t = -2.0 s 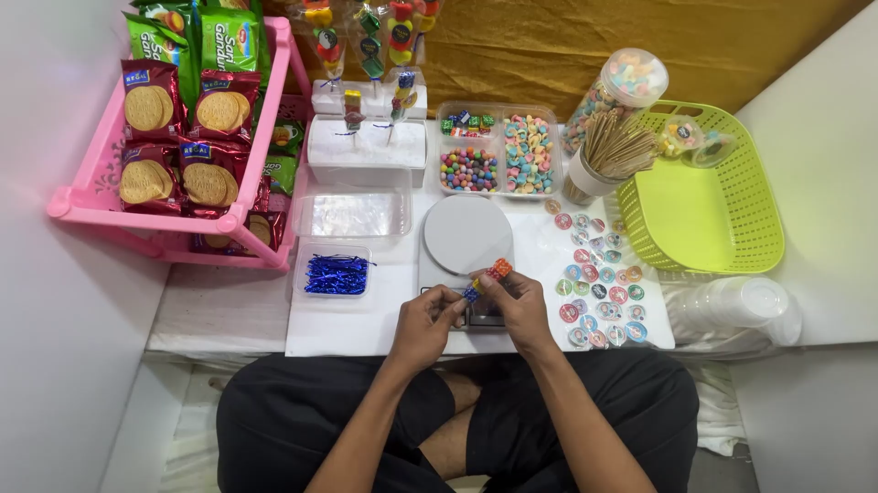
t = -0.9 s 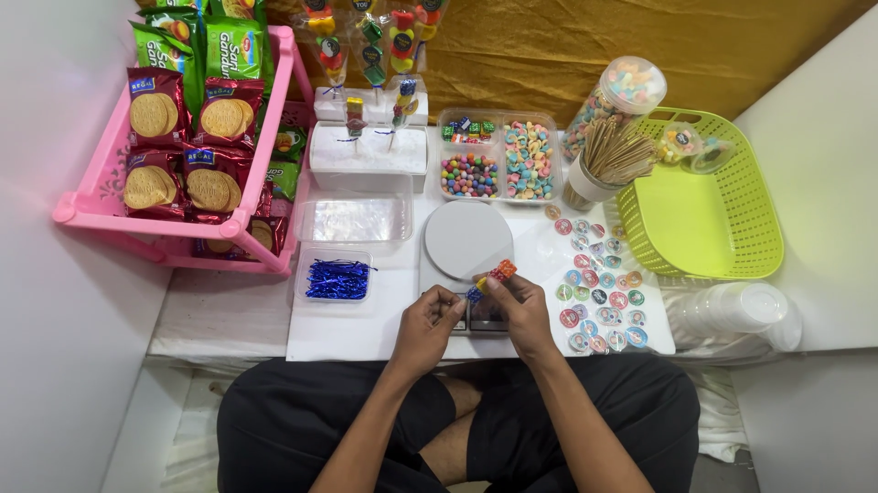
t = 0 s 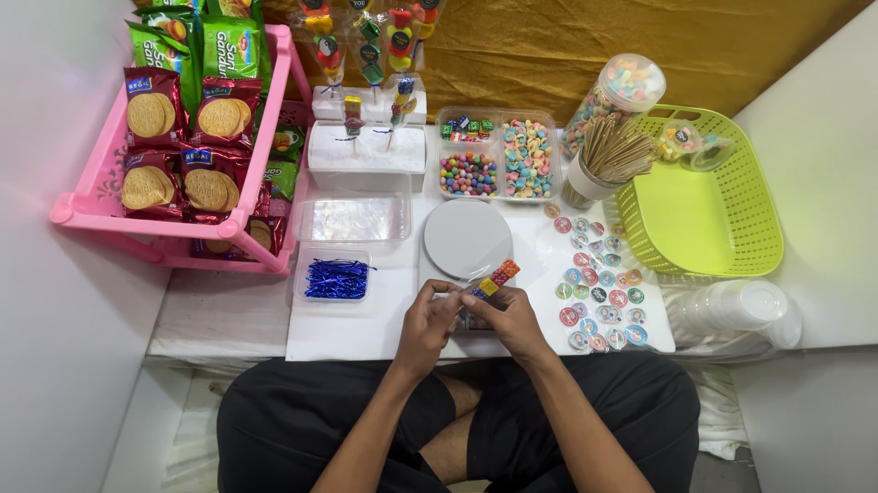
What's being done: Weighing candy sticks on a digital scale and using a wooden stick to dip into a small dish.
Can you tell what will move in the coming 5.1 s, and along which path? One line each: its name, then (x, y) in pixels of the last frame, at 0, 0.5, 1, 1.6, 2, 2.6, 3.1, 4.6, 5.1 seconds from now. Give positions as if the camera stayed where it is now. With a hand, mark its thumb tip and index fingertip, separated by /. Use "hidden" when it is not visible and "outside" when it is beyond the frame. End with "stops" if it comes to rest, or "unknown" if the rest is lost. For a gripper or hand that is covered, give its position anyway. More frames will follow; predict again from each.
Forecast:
candy skewer in clear plastic wrapper: (488, 285) (478, 277) (487, 282) (490, 281) (522, 262) (520, 263) (513, 252) (439, 272) (431, 269)
left hand: (455, 294)/(461, 295) (450, 293)/(454, 306) (450, 295)/(457, 302) (457, 299)/(463, 303) (468, 307)/(472, 310) (477, 321)/(480, 319) (478, 313)/(478, 311) (449, 295)/(441, 290) (446, 289)/(438, 292)
right hand: (459, 295)/(464, 305) (478, 289)/(470, 274) (475, 290)/(472, 288) (475, 286)/(476, 300) (513, 266)/(507, 268) (510, 270)/(501, 270) (491, 279)/(483, 279) (450, 330)/(445, 326) (448, 329)/(445, 329)

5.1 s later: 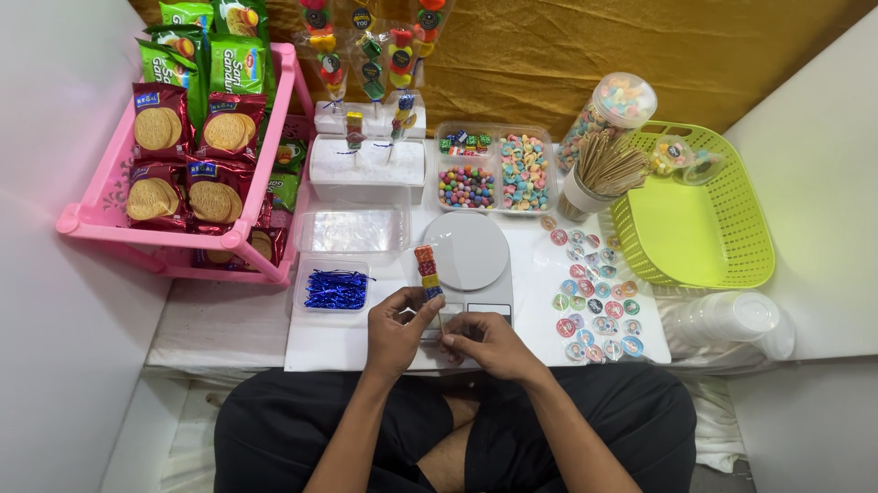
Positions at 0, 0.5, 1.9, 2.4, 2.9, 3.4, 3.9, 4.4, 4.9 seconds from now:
candy skewer in clear plastic wrapper: (429, 281) (434, 280) (446, 289) (449, 292) (446, 287) (470, 269) (462, 274) (453, 282) (454, 282)
left hand: (444, 300)/(437, 303) (446, 302)/(438, 304) (452, 310)/(445, 311) (454, 314)/(447, 311) (454, 310)/(448, 309) (450, 306)/(450, 304) (454, 310)/(451, 305) (456, 311)/(447, 306) (461, 313)/(456, 302)
right hand: (446, 340)/(444, 340) (445, 341)/(442, 337) (446, 330)/(445, 325) (447, 330)/(447, 324) (446, 327)/(448, 324) (464, 306)/(465, 310) (460, 311)/(462, 312) stops

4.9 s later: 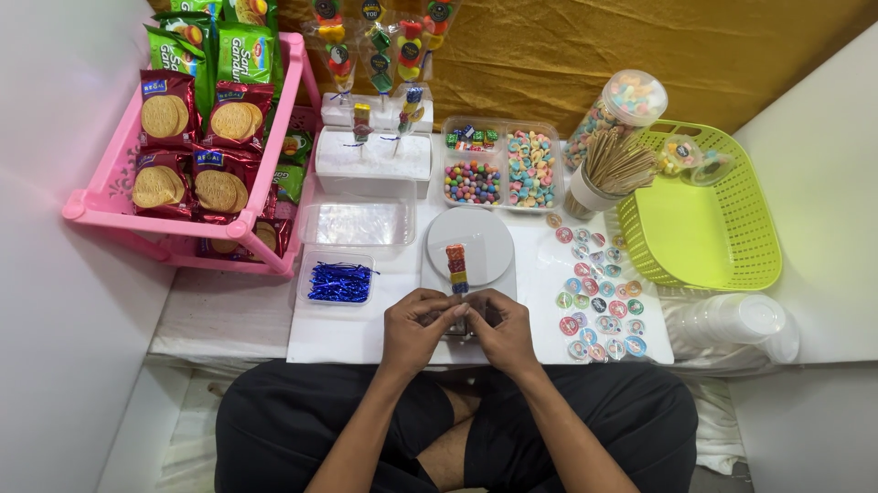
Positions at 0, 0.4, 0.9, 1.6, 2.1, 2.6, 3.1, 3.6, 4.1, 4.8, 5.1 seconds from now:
candy skewer in clear plastic wrapper: (458, 277) (457, 284) (444, 274) (452, 280) (443, 281) (446, 280) (452, 274) (444, 277) (443, 283) (457, 294) (460, 278)
left hand: (464, 309)/(459, 297) (459, 307)/(457, 302) (451, 299)/(447, 296) (455, 303)/(453, 303) (450, 302)/(448, 303) (454, 304)/(446, 299) (454, 302)/(447, 294) (459, 301)/(453, 297) (459, 302)/(456, 296) (468, 319)/(463, 321) (469, 306)/(463, 297)
right hand: (460, 308)/(461, 306) (456, 316)/(455, 314) (472, 304)/(473, 293) (466, 305)/(469, 298) (454, 314)/(456, 302) (452, 315)/(456, 301) (455, 311)/(459, 299) (453, 312)/(455, 301) (456, 312)/(459, 301) (459, 321)/(463, 325) (461, 308)/(461, 311)

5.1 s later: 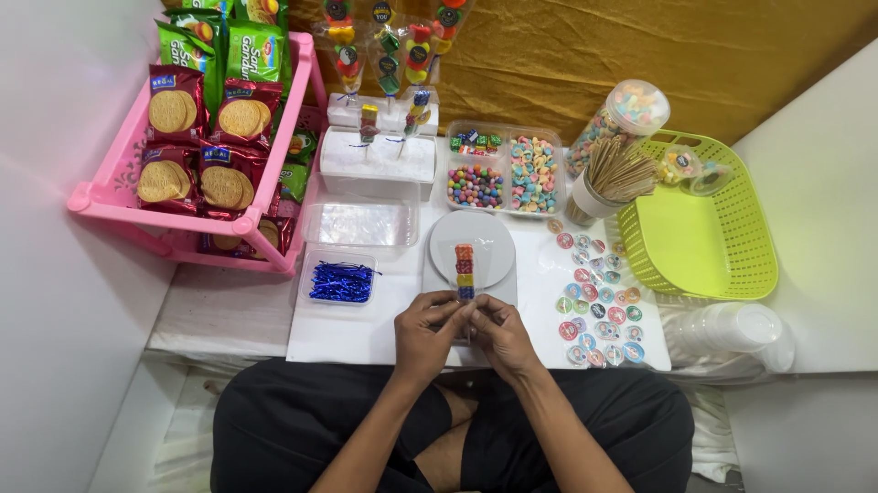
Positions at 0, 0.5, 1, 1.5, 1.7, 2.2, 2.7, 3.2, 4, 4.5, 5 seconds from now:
candy skewer in clear plastic wrapper: (465, 279) (443, 271) (437, 270) (445, 274) (445, 275) (460, 283) (456, 281) (451, 280) (452, 266) (453, 272) (453, 277)
blue metallic twist tie: hidden hidden hidden hidden hidden hidden hidden hidden hidden (381, 255) (506, 271)
left hand: (474, 308)/(468, 299) (452, 296)/(451, 297) (444, 297)/(443, 296) (447, 301)/(444, 300) (447, 301)/(446, 300) (454, 308)/(451, 309) (453, 306)/(450, 310) (450, 302)/(446, 306) (429, 298)/(435, 306) (427, 301)/(437, 305) (453, 301)/(458, 299)
right hand: (465, 310)/(465, 313) (459, 314)/(453, 309) (512, 286)/(512, 275) (495, 289)/(492, 285) (496, 288)/(493, 285) (494, 290)/(489, 287) (497, 291)/(498, 281) (498, 291)/(498, 283) (377, 271)/(377, 260) (393, 260)/(392, 254) (514, 294)/(515, 285)

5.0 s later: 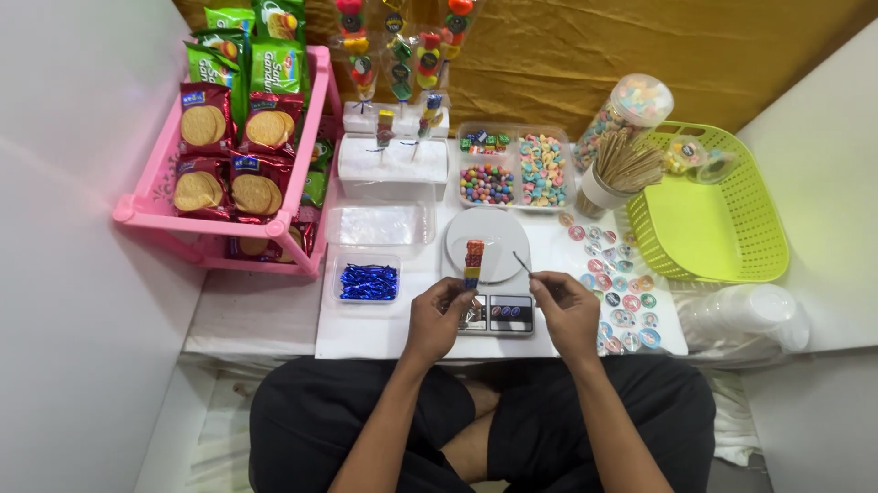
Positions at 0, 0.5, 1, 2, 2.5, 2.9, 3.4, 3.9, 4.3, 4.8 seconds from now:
candy skewer in clear plastic wrapper: (472, 273) (508, 297) (509, 295) (502, 285) (507, 345) (510, 399) (521, 329) (507, 288) stops
blue metallic twist tie: (523, 264) (496, 310) (494, 312) (484, 304) (488, 315) (492, 323) (496, 335) (484, 305) stops
left hand: (473, 296)/(477, 293) (491, 311)/(497, 309) (492, 311)/(489, 302) (482, 303)/(479, 302) (480, 331)/(487, 330) (480, 378)/(486, 373) (498, 340)/(496, 336) (483, 302)/(484, 306) (475, 299)/(478, 302) (476, 298)/(481, 297)
right hand: (531, 286)/(532, 278) (503, 315)/(505, 313) (491, 318)/(493, 313) (496, 313)/(496, 311) (493, 323)/(494, 323) (496, 374)/(500, 369) (507, 342)/(504, 329) (489, 309)/(493, 308) (484, 306)/(485, 305) (503, 309)/(507, 289)

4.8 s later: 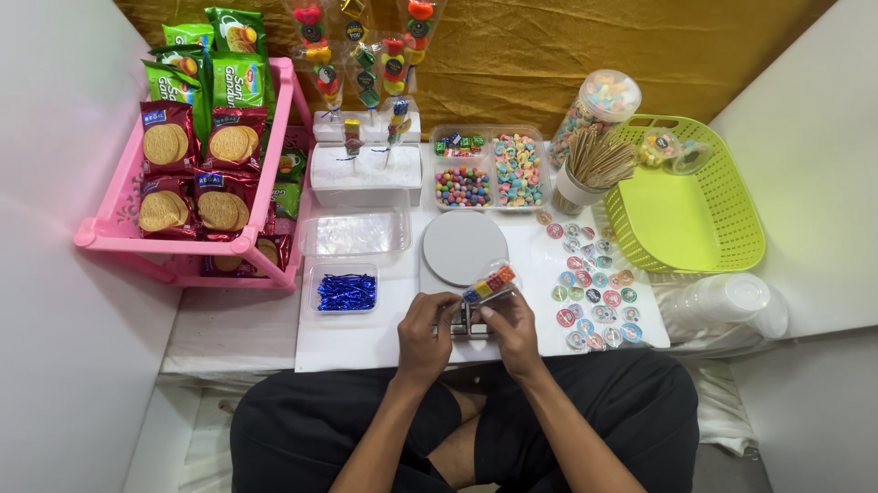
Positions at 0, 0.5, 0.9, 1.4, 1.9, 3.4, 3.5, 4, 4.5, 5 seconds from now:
candy skewer in clear plastic wrapper: (483, 289) (477, 299) (474, 308) (467, 308) (464, 309) (458, 297) (462, 295) (451, 286) (471, 276) (463, 285)
blue metallic twist tie: (460, 305) hidden hidden hidden (468, 339) hidden hidden (458, 313) (472, 301) (467, 307)
left hand: (454, 301)/(458, 300) (472, 308)/(467, 292) (465, 306)/(461, 305) (450, 298)/(449, 305) (467, 309)/(457, 304) (466, 306)/(456, 292) (471, 313)/(456, 290) (464, 305)/(446, 284) (471, 309)/(464, 303) (469, 312)/(463, 304)
right hand: (482, 310)/(485, 289) (477, 308)/(471, 306) (461, 325)/(465, 312) (466, 315)/(467, 309) (475, 313)/(470, 306) (461, 324)/(468, 301) (465, 321)/(470, 301) (458, 325)/(456, 321) (474, 309)/(471, 309) (469, 316)/(465, 317)

